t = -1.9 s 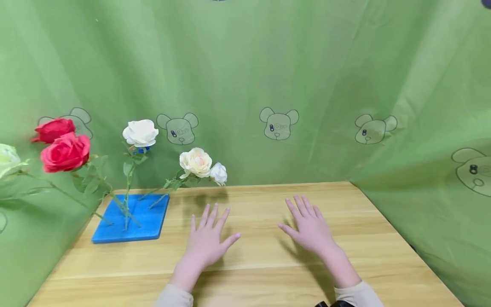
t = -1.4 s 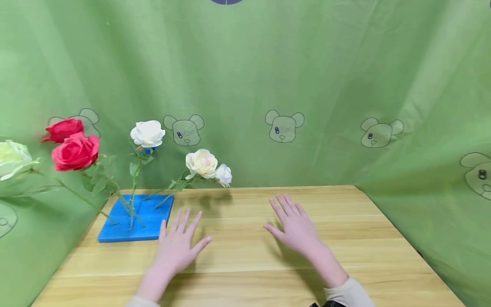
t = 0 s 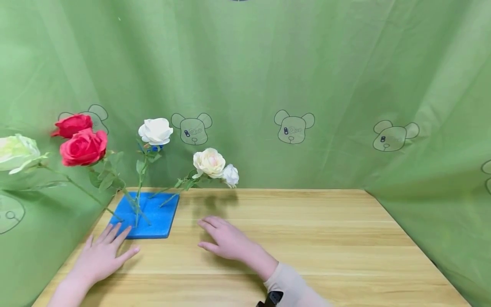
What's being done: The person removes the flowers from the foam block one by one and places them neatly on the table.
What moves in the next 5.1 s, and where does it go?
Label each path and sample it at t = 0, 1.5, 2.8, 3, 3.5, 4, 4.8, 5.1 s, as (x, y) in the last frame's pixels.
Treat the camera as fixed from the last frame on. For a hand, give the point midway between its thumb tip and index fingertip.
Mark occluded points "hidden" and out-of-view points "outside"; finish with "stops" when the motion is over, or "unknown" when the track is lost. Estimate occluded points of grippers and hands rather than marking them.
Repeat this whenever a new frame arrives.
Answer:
red rose with leafy stem: (110, 171) (110, 171) (124, 171) (125, 172) (134, 177) (147, 177) (178, 167) (193, 166)
right hand: (210, 230) (165, 220) (159, 216) (159, 216) (159, 215) (161, 214) (169, 224) (183, 227)

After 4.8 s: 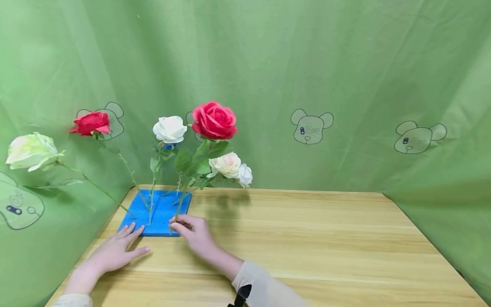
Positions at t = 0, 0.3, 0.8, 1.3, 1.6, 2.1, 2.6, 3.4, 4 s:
red rose with leafy stem: (194, 166) (210, 166) (246, 162) (274, 169) (293, 174) (321, 182) (342, 189) (380, 209) (391, 221)
right hand: (182, 224) (197, 227) (230, 232) (265, 237) (283, 240) (314, 248) (344, 261) (398, 273) (420, 275)

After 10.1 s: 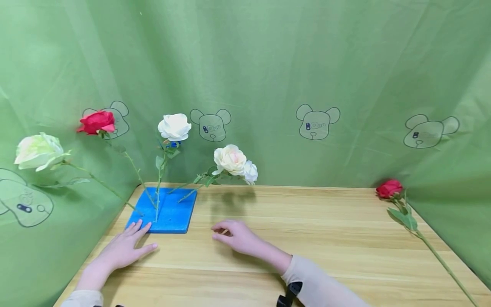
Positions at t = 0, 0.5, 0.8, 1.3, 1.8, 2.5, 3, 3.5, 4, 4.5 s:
cream-pink rose with leafy stem: (207, 178) (207, 178) (207, 178) (207, 178) (207, 178) (208, 184) (212, 182) (224, 183) (231, 184) (239, 180)
right hand: (224, 231) (208, 221) (203, 214) (200, 201) (198, 195) (200, 193) (198, 192) (200, 196) (207, 201) (216, 208)

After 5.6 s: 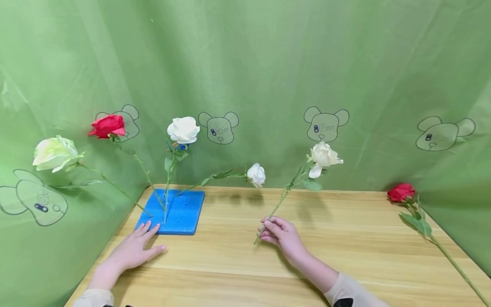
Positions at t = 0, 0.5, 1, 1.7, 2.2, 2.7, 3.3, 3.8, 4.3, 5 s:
cream-pink rose with leafy stem: (297, 181) (314, 186) (335, 189) (358, 197) (379, 201) (390, 208) (393, 219) (389, 225) (394, 226) (393, 229)
right hand: (274, 222) (296, 228) (322, 234) (361, 240) (388, 245) (408, 248) (422, 253) (426, 253) stops

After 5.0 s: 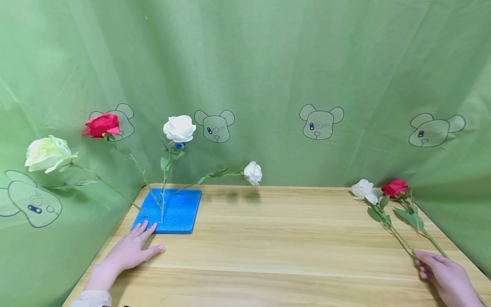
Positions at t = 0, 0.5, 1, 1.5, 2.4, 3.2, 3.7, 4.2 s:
right hand: (421, 246) (425, 248) (422, 236) (390, 217) (318, 210) (268, 217) (243, 218) (221, 216)

